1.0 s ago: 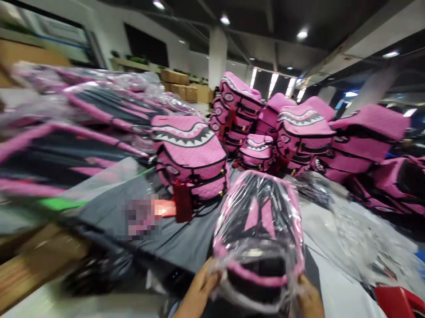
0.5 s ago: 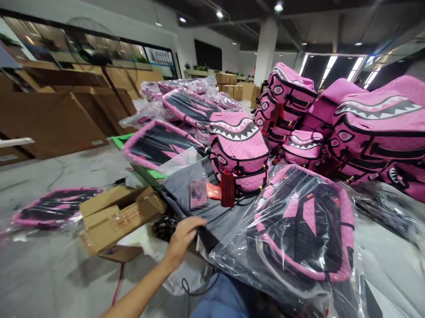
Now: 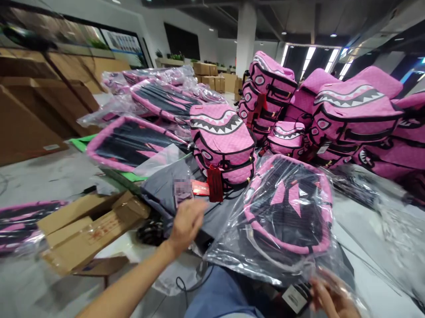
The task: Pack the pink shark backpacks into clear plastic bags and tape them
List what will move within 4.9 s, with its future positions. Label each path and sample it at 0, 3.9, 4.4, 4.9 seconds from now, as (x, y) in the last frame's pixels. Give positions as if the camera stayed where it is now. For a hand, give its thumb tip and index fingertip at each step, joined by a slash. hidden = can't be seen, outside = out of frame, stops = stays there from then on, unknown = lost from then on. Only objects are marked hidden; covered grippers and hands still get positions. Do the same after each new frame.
clear plastic bag: (282, 228) (277, 235) (264, 233) (277, 240)
left hand: (201, 221)/(208, 214) (219, 236)/(219, 233) unknown
right hand: (316, 274)/(316, 262) outside outside outside

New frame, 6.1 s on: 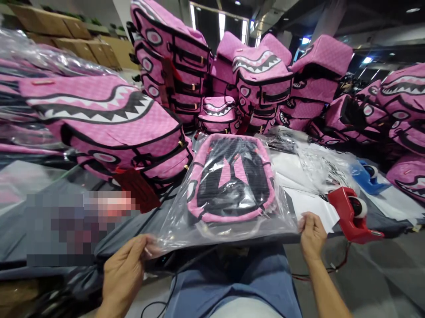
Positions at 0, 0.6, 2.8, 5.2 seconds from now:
clear plastic bag: (229, 196) (227, 194) hidden (237, 191)
left hand: (149, 234)/(155, 239) (227, 237)/(215, 228) unknown
right hand: (306, 215)/(299, 217) (301, 211)/(296, 214) (322, 222)/(321, 235) unknown

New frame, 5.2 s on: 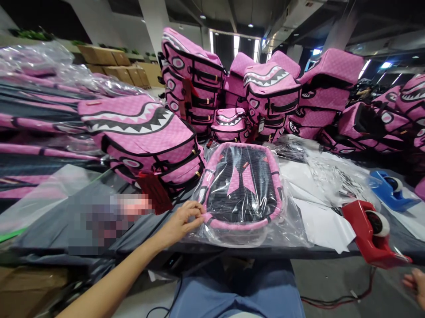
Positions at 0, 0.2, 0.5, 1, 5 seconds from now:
pink shark backpack: (230, 125) (230, 125) (230, 125) (230, 125) (239, 186)
left hand: (206, 217)/(201, 224) (207, 217)/(200, 225) (208, 216)/(201, 225) (206, 216)/(205, 223) (210, 232)/(215, 217)

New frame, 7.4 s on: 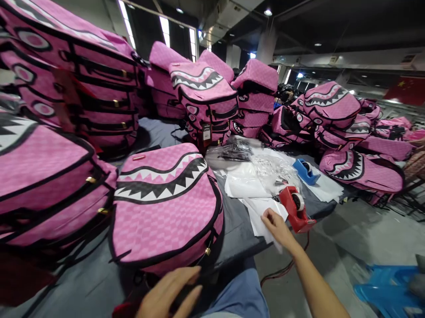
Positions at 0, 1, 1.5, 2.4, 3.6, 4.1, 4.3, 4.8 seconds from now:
pink shark backpack: (166, 208) (166, 208) (166, 208) (166, 208) (166, 208) (166, 208) (166, 208) (158, 209)
white tissue paper sheet: (266, 219) (177, 289) (192, 277) (198, 263) (188, 278) (184, 281) (183, 282) (178, 285)
left hand: (194, 291)/(200, 265) (126, 287)/(142, 275) (184, 280)/(188, 275) (177, 287)/(185, 274) (175, 290)/(172, 290) unknown
right hand: (260, 216)/(264, 222) (198, 270)/(203, 258) (199, 264)/(203, 259) (217, 228)/(220, 228) (212, 263)/(200, 269) unknown

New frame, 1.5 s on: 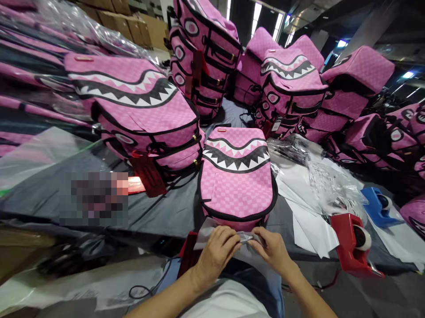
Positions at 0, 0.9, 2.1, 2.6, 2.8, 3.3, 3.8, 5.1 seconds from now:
white tissue paper sheet: (242, 247) (246, 238) (236, 245) (236, 246) (237, 247) (237, 248) (251, 238) (245, 224)
left hand: (239, 246)/(241, 244) (229, 247)/(237, 241) (227, 248)/(224, 246) unknown
right hand: (248, 240)/(249, 238) (267, 218)/(266, 219) (255, 245)/(246, 244) unknown

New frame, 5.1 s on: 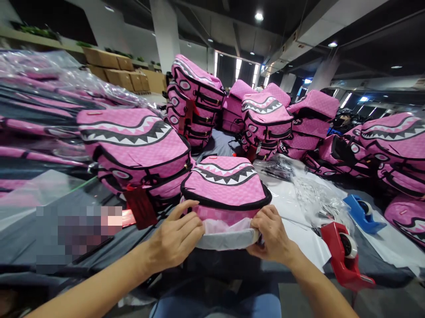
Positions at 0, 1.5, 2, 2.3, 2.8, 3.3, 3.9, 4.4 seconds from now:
white tissue paper sheet: (227, 237) (217, 261) (219, 262) (219, 263) (233, 260) (237, 251) (227, 260) (222, 256)
left hand: (196, 230)/(204, 239) (193, 258)/(200, 260) (207, 257)/(216, 248) (196, 270)/(203, 275) (229, 261)/(224, 267) (236, 264)/(222, 270) (230, 261)/(232, 265) (201, 253)/(210, 250)
right hand: (246, 237)/(251, 232) (240, 250)/(235, 254) (236, 256)/(239, 255) (241, 259)/(241, 263) (245, 248)/(247, 254) (251, 235)/(252, 243) (234, 257)/(234, 250) (234, 252)/(235, 254)

